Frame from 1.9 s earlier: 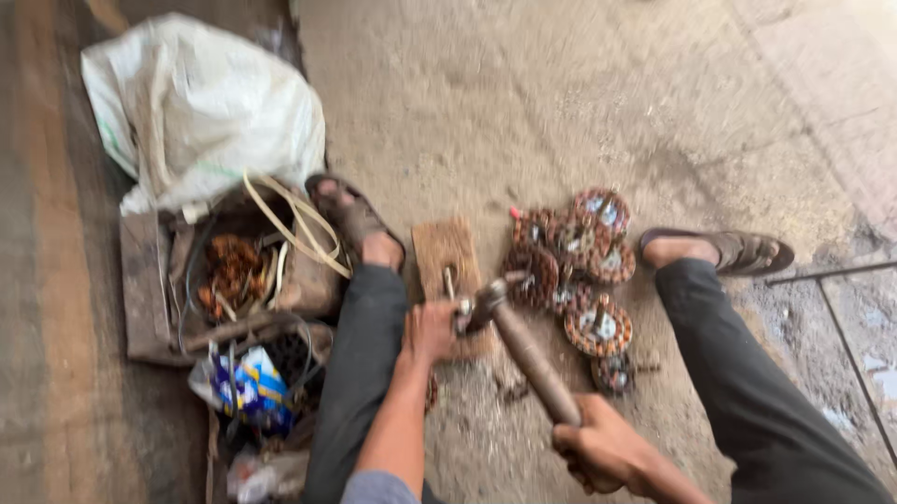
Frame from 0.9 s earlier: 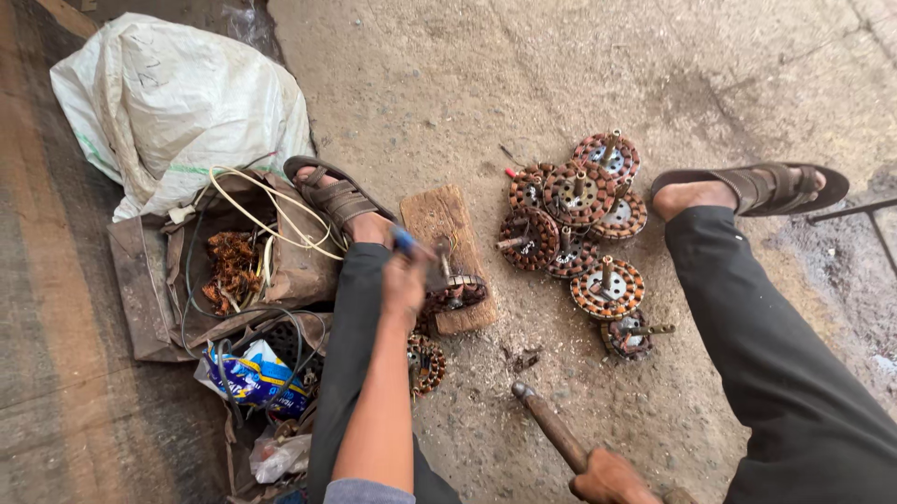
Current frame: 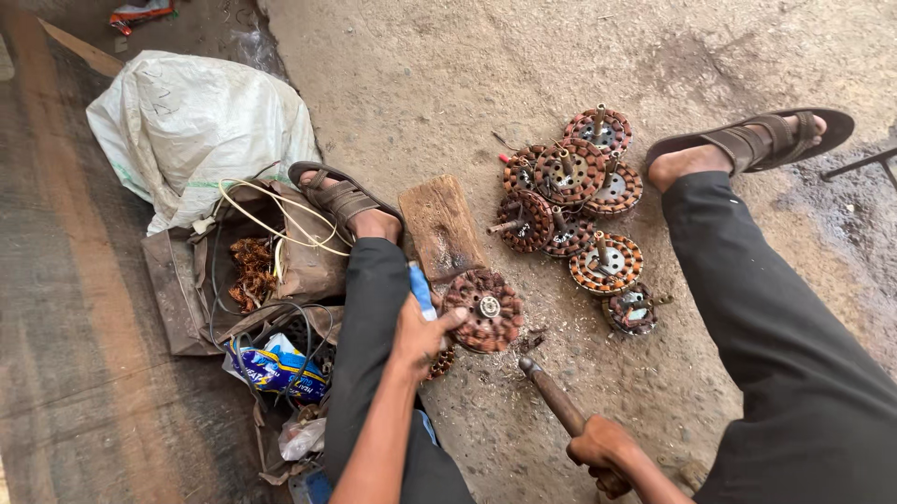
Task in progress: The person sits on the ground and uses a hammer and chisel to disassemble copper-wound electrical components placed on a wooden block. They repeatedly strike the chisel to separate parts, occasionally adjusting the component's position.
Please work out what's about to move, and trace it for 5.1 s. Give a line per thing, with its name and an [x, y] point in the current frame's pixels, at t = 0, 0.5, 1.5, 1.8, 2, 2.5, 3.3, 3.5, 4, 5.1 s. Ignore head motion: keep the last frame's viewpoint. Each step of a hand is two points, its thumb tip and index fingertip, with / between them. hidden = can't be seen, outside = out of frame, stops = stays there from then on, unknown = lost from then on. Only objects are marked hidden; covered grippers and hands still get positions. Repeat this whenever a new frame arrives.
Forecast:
wooden-handled hammer: [556, 400] [560, 400] [562, 397] [562, 396] [563, 397] [560, 396] [499, 367] [501, 331] [435, 195] [542, 447]
blue-handled chisel: [422, 291] [489, 328] [436, 333] [455, 327] [455, 308] [416, 218] [344, 291] [340, 281] [333, 286] [445, 289]
dark copper-wound stator: [484, 309] [539, 332] [547, 284] stops
yellowish copper-wound stator: [440, 360] [440, 360] [443, 342] [482, 352] [487, 343] [460, 284] [439, 274] [439, 274] [464, 279] [476, 321]
wooden block: [443, 235] [443, 235] [443, 235] [443, 235] [443, 235] [443, 235] [443, 235] [443, 235] [454, 247] [460, 281]
left hand: [465, 312]/[441, 297] [536, 328]/[512, 329] [435, 345]/[431, 347] [462, 366]/[439, 341] [459, 344]/[444, 324] [446, 223]/[429, 221] [372, 276]/[369, 288] [365, 266]/[366, 279] [357, 270]/[360, 282] [459, 301]/[448, 306]
right hand: [581, 451]/[585, 453] [582, 447]/[585, 451] [586, 449]/[598, 450] [585, 446]/[595, 450] [587, 450]/[599, 451] [644, 187]/[658, 177] [533, 409]/[545, 388] [516, 370]/[527, 361] [446, 237]/[468, 229] [544, 452]/[548, 461]

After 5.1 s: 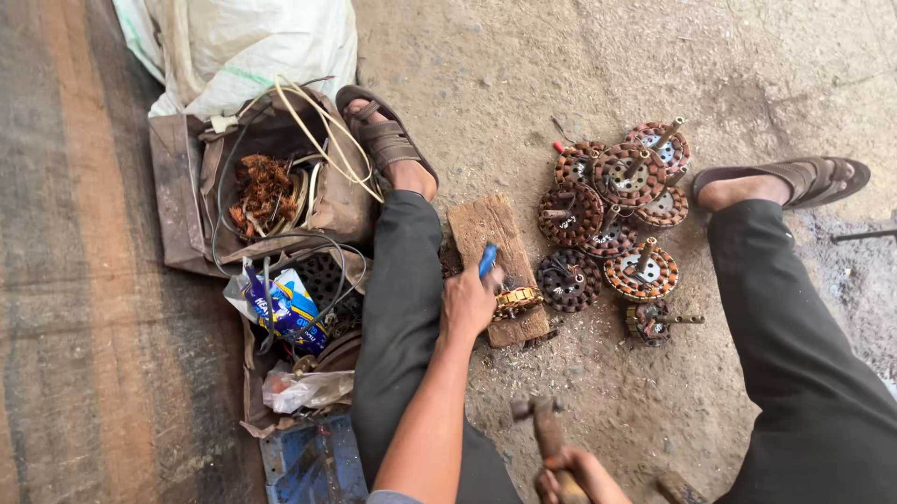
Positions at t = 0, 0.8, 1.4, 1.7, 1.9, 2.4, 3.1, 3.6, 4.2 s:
wooden-handled hammer: [549, 438] [555, 414] [582, 412] stops
blue-handled chisel: [486, 262] [488, 258] [496, 263] [490, 259] [478, 254] [475, 249] [499, 272] [504, 259] [506, 265]
left hand: [501, 277]/[483, 279] [484, 300]/[475, 275] [485, 294]/[481, 275] [501, 291]/[486, 276] [486, 252]/[495, 252] [491, 253]/[494, 261] [489, 299]/[493, 288] [516, 264]/[505, 261] [522, 275]/[516, 268]
right hand: [553, 443]/[552, 452] [552, 453]/[555, 455] [577, 438]/[569, 444] [578, 435]/[571, 440] [577, 434]/[571, 439] [578, 434]/[570, 441] [579, 428]/[571, 434] stops

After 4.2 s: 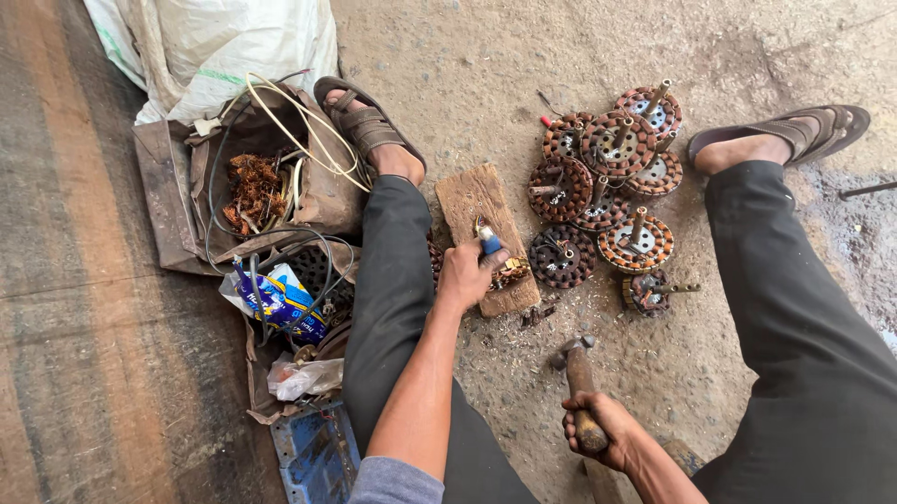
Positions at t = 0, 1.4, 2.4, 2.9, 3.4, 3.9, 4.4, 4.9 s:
wooden-handled hammer: [580, 384] [610, 306] [605, 347] [626, 293] [594, 350] [599, 367] [623, 319] [639, 297]
blue-handled chisel: [491, 245] [508, 265] [495, 248] [506, 258] [500, 251] [480, 238] [495, 261] [504, 263]
left hand: [507, 254]/[502, 248] [517, 263]/[512, 252] [505, 255]/[499, 246] [505, 250]/[515, 240] [493, 260]/[487, 260] [495, 245]/[484, 251] [508, 263]/[497, 256] [497, 259]/[502, 255]
right hand: [572, 402]/[567, 405] [644, 424]/[639, 361] [629, 427]/[630, 419] [654, 398]/[659, 365] [618, 419]/[627, 420] [612, 415]/[619, 426] [638, 410]/[639, 397] [652, 398]/[665, 375]

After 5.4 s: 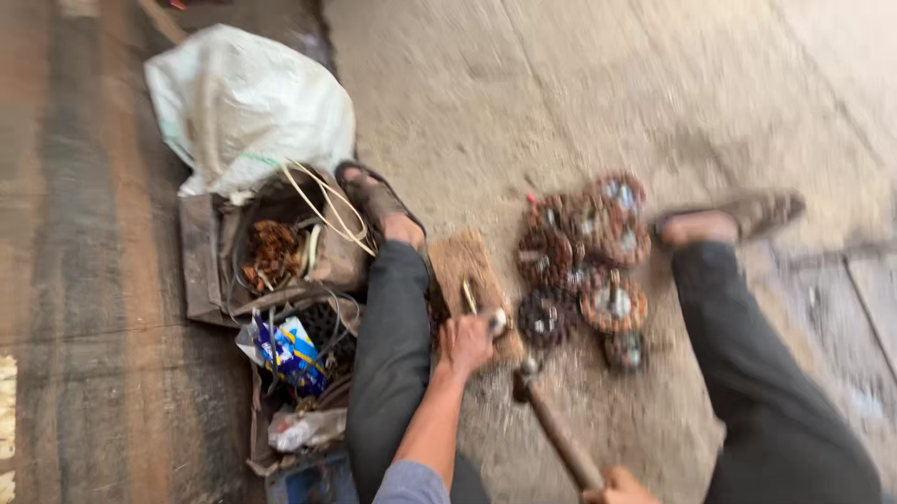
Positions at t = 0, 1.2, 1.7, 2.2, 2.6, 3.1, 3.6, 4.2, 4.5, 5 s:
wooden-handled hammer: [558, 434] [560, 415] [544, 408] [544, 412] [543, 418] [543, 414] [542, 415] [543, 413] [597, 349] [695, 273]
blue-handled chisel: [495, 325] [470, 286] [467, 308] [476, 303] [484, 302] [488, 300] [487, 301] [488, 305] [491, 309] [497, 316]
left hand: [495, 325]/[492, 309] [484, 298]/[472, 300] [484, 327]/[467, 324] [494, 310]/[491, 302] [496, 311]/[491, 306] [500, 310]/[494, 306] [500, 309]/[492, 306] [494, 312]/[493, 303] [494, 313]/[493, 306] [496, 316]/[497, 310]
right hand: [587, 497]/[594, 482] [560, 459]/[563, 464] [547, 440]/[549, 444] [545, 449]/[548, 451] [544, 453]/[545, 455] [543, 454]/[546, 456] [544, 456]/[547, 460] [546, 452]/[547, 459] [599, 443]/[605, 434] [648, 438]/[659, 415]

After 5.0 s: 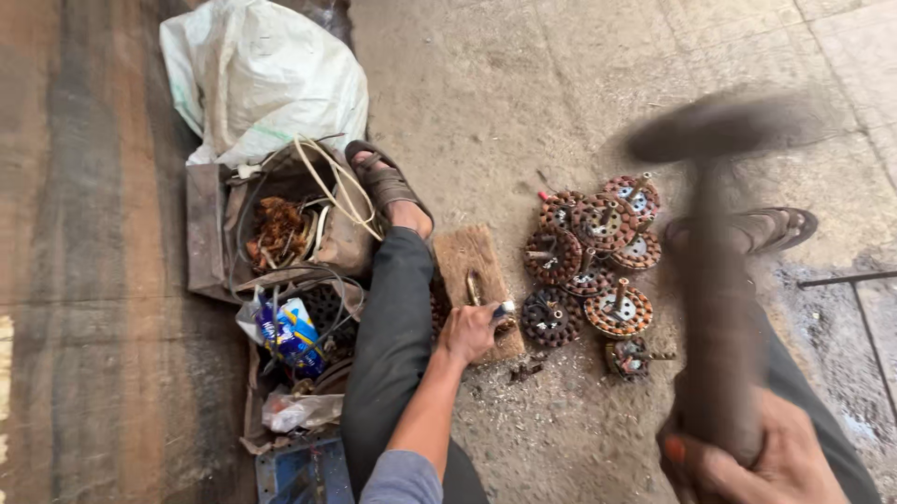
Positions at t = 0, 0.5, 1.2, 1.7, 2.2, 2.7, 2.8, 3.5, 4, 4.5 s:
wooden-handled hammer: [715, 287] [558, 453] [565, 431] [572, 405] [585, 358] [784, 415] [546, 380] [548, 411] [551, 391] [529, 408]
blue-handled chisel: [500, 312] [491, 308] [474, 294] [478, 300] [493, 317] [498, 317] [499, 318] [483, 300] [471, 303] [491, 300]
left hand: [500, 312]/[501, 306] [495, 314]/[494, 302] [487, 304]/[474, 311] [493, 307]/[473, 315] [495, 316]/[495, 305] [484, 328]/[498, 309] [488, 336]/[498, 312] [487, 306]/[479, 298] [481, 306]/[473, 303] [488, 317]/[480, 308]
right hand: [653, 449]/[665, 427] [598, 453]/[607, 452] [565, 488]/[569, 497] [572, 466]/[577, 473] [574, 455]/[580, 436] [614, 439]/[626, 408] [562, 457]/[566, 438] [564, 484]/[565, 457] [550, 455]/[556, 458] [530, 449]/[532, 459]

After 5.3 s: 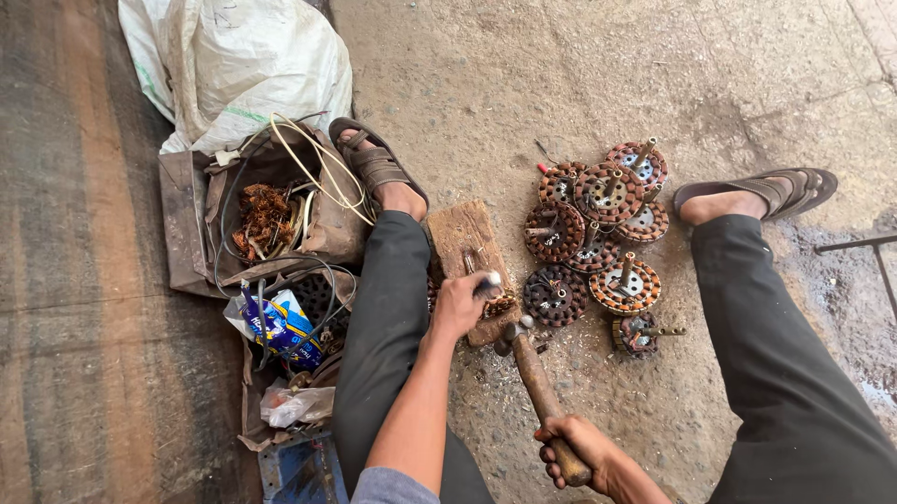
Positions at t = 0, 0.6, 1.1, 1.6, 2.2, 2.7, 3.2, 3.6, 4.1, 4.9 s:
wooden-handled hammer: [538, 389] [541, 393] [547, 341] [561, 368] [588, 395] [572, 346] [600, 407] [608, 342] [547, 343] [582, 354]
blue-handled chisel: [485, 287] [481, 278] [486, 293] [488, 289] [471, 271] [486, 295] [471, 281] [478, 291] [485, 297] [479, 292]
left hand: [497, 288]/[494, 278] [489, 286]/[484, 278] [487, 291]/[489, 278] [487, 299]/[498, 277] [485, 279]/[479, 278] [496, 296]/[488, 285] [485, 287]/[475, 288] [490, 294]/[483, 287] [493, 297]/[488, 283] [493, 294]/[482, 292]
right hand: [541, 431]/[547, 440] [541, 436]/[545, 445] [567, 417]/[580, 410] [573, 428]/[582, 421] [596, 464]/[598, 463] [567, 437]/[574, 417] [597, 459]/[598, 469] [626, 467]/[629, 453] [568, 427]/[571, 417] [603, 439]/[611, 439]

